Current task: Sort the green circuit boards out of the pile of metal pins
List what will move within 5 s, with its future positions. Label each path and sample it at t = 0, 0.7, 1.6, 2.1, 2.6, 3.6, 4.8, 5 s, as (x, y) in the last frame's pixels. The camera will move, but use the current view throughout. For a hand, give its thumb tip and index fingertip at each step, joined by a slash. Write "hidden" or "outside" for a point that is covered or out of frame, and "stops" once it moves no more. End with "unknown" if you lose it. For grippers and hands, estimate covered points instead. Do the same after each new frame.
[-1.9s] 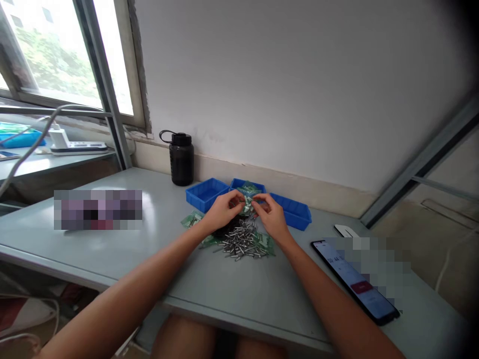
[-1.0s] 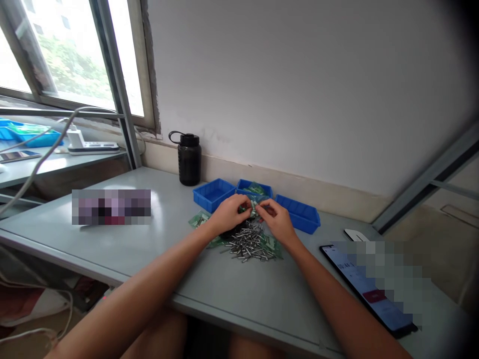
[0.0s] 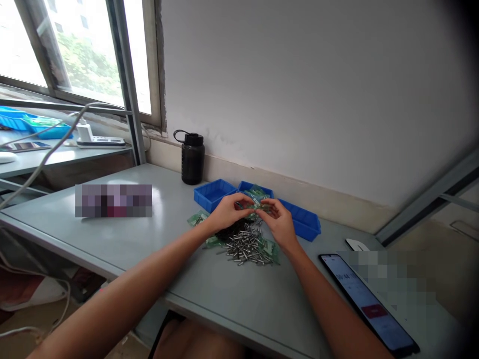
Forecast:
left hand: (254, 210)/(254, 206) (255, 206)/(252, 206) (250, 203)/(247, 201) (249, 202)/(250, 204) (248, 205)/(251, 205) (245, 205)/(247, 206) (243, 210)/(252, 203) (242, 209)/(250, 197)
right hand: (259, 210)/(261, 204) (257, 211)/(256, 213) (255, 208)/(254, 207) (254, 209)/(254, 209) (255, 209)/(254, 212) (254, 207)/(251, 211) (255, 209)/(256, 207) (255, 211)/(255, 206)

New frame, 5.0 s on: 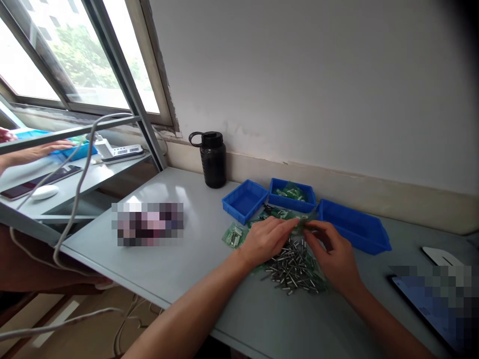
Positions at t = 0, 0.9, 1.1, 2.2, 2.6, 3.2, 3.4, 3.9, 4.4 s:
small green circuit board: (301, 225) (297, 225) (296, 226) (294, 196) hidden hidden hidden hidden hidden
small green circuit board: hidden hidden hidden hidden hidden hidden (294, 223) (301, 229) (297, 228)
left hand: (287, 233)/(298, 220) (290, 231)/(291, 211) (288, 230)/(290, 225) (273, 213)/(263, 224) (271, 211)/(262, 223) (274, 215)/(269, 221) (277, 218)/(278, 206) (291, 228)/(288, 233) (292, 224)/(291, 231)
right hand: (305, 233)/(303, 225) (302, 233)/(295, 228) (300, 232)/(295, 225) (297, 197)/(296, 199) (300, 234)/(294, 226) (296, 215)/(291, 213) (303, 220)/(301, 218) (309, 227)/(309, 226) (304, 230)/(300, 228)

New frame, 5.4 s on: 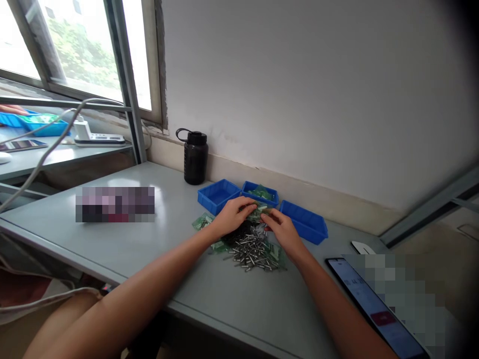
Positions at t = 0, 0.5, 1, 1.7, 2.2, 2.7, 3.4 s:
right hand: (262, 213)/(259, 215) (265, 210)/(260, 214) (263, 212)/(261, 214) (262, 214)/(260, 221) (265, 211)/(263, 214) (266, 212)/(265, 211) (267, 211)/(274, 198)

